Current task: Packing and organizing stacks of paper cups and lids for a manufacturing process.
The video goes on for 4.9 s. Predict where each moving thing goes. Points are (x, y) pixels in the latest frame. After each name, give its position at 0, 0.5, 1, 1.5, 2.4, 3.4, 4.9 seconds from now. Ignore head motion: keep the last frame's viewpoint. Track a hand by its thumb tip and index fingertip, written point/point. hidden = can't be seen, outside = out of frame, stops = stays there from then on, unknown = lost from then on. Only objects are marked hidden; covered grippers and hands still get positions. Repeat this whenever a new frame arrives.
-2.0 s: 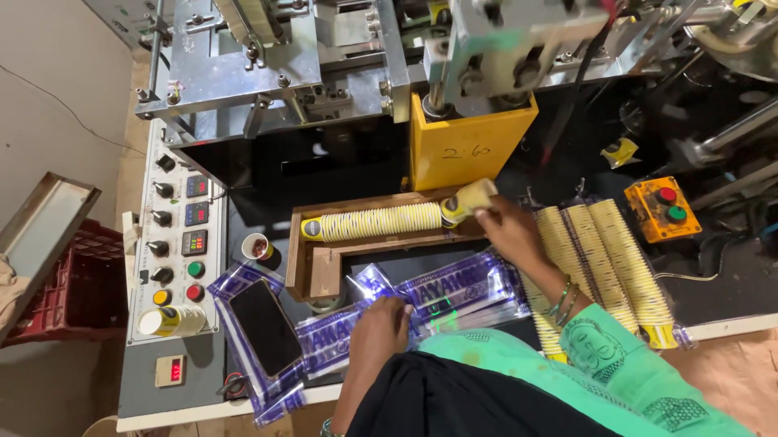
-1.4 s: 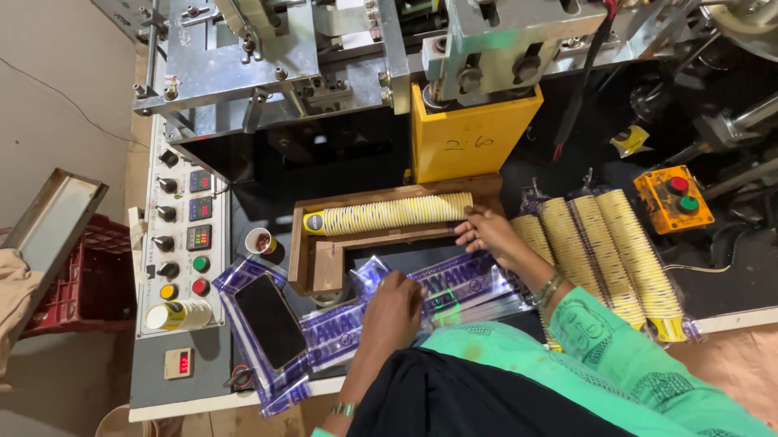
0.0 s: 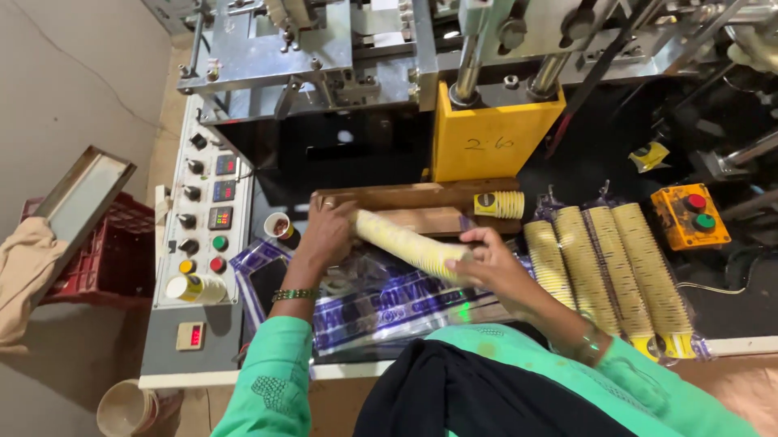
long stack of yellow paper cups: (413, 246) (462, 303) (468, 333) (451, 340) (506, 355) (457, 322) (491, 279)
clear plastic sleeve with purple print: hidden (396, 193) (433, 225) (425, 296) (499, 343) (456, 301) (486, 268)
left hand: (360, 235)/(356, 210) (396, 192)/(398, 186) (433, 245)/(430, 237) (451, 344)/(442, 337) (502, 354)/(494, 301) (469, 291)/(470, 286) (497, 317)/(454, 244)
right hand: (451, 261)/(460, 244) (444, 262)/(436, 185) (461, 293)/(454, 242) (505, 416)/(482, 336) (513, 324)/(516, 349) (487, 292)/(484, 282) (489, 334)/(523, 265)

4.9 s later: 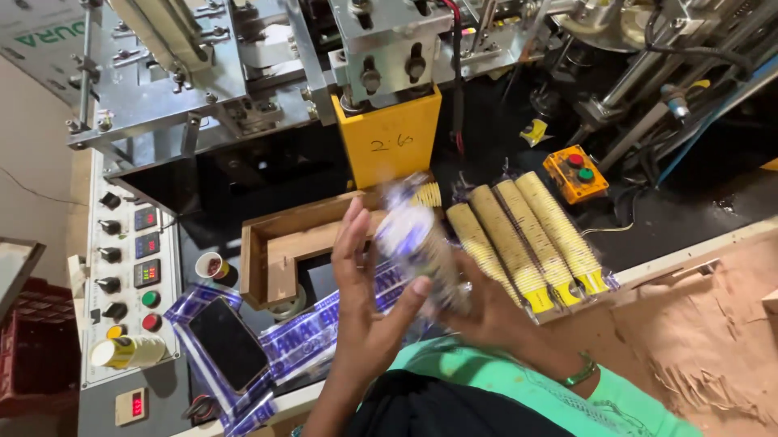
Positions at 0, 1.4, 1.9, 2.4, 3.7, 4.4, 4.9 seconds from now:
long stack of yellow paper cups: (425, 257) (562, 226) stops
clear plastic sleeve with purple print: (419, 249) (560, 222) stops
clear plastic sleeve with purple print: (322, 325) (383, 297) (379, 304) (378, 300) (408, 291) (408, 265) (409, 270)
left hand: (417, 280)/(368, 222) (366, 319)/(356, 302) (363, 312)/(355, 310) (354, 333)/(354, 320) (338, 302)/(337, 293) unknown
right hand: (435, 310)/(455, 241) (426, 297)/(423, 272) (420, 310)/(421, 277) (442, 270)/(435, 260) (459, 260)/(451, 251) (495, 214)/(491, 207) (412, 272)/(416, 271)

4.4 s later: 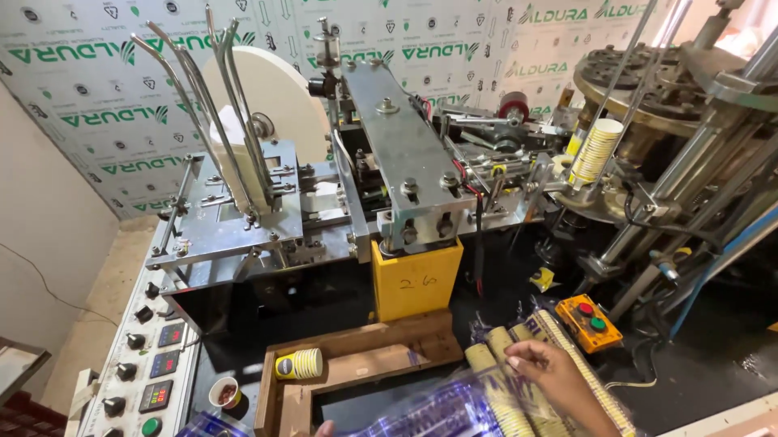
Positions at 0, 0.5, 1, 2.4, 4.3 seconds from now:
right hand: (513, 364)/(508, 355) (433, 425)/(436, 424) outside (433, 429)/(441, 427) (613, 119)/(657, 111)

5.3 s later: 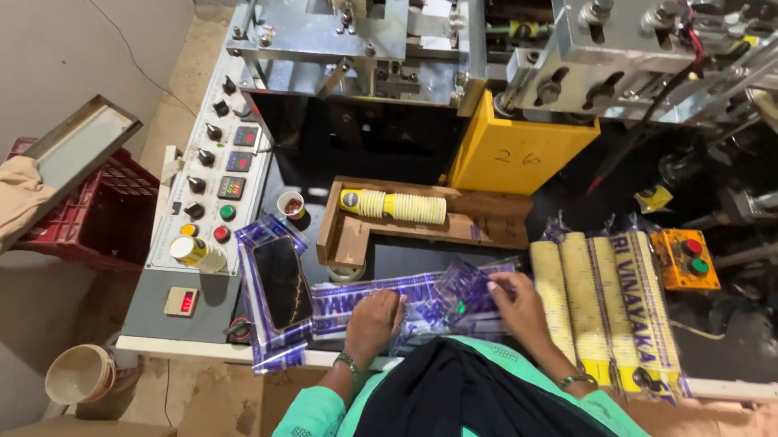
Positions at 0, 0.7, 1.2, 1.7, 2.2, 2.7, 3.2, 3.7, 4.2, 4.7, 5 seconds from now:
left hand: (404, 300)/(393, 305) (401, 304)/(388, 309) (398, 299)/(388, 303) (404, 316)/(393, 310) (400, 311)/(392, 298) (398, 307)/(389, 296) (395, 304)/(386, 295) (402, 314)/(392, 298) (410, 319)/(401, 305) (409, 313)/(400, 303) (408, 313)/(400, 304)
right hand: (493, 285)/(491, 277) (473, 301)/(475, 283) (471, 304)/(474, 286) (477, 315)/(489, 288) (476, 318)/(496, 289) (471, 313)/(478, 287) (467, 309)/(476, 285) (473, 317)/(478, 292) (479, 318)/(485, 290) (479, 314)/(485, 287) (477, 310)/(486, 282)

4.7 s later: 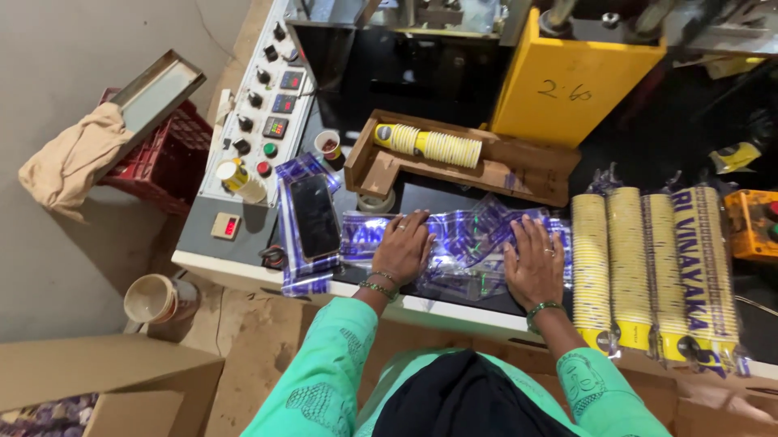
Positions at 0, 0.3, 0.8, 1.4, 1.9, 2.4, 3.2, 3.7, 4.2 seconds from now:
right hand: (508, 249)/(517, 222) (506, 244)/(518, 215) (503, 238)/(531, 199) (498, 226)/(532, 191) (500, 230)/(524, 200) (503, 229)/(524, 203) (504, 225)/(523, 203) (504, 219)/(526, 195) (505, 214)/(524, 194)

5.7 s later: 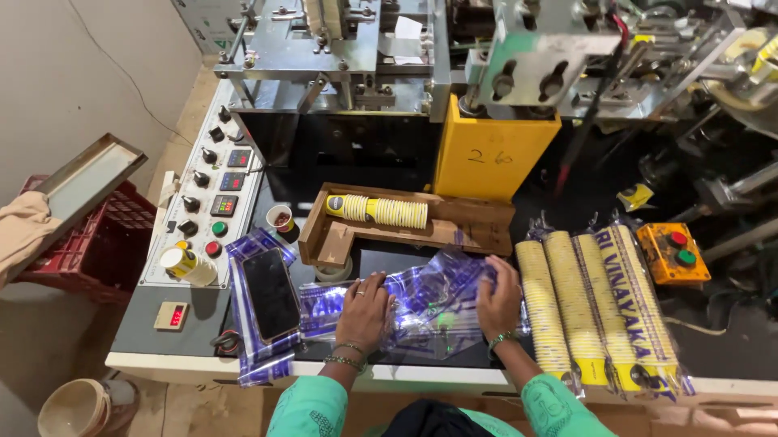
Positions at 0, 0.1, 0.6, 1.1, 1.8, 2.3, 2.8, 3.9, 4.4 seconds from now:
medium stack of yellow paper cups: outside outside outside outside outside hidden hidden (427, 213) (427, 213)
right hand: (481, 277)/(486, 261) (498, 271)/(501, 253) (403, 254)/(420, 214) (737, 61)/outside (765, 23)/outside unknown

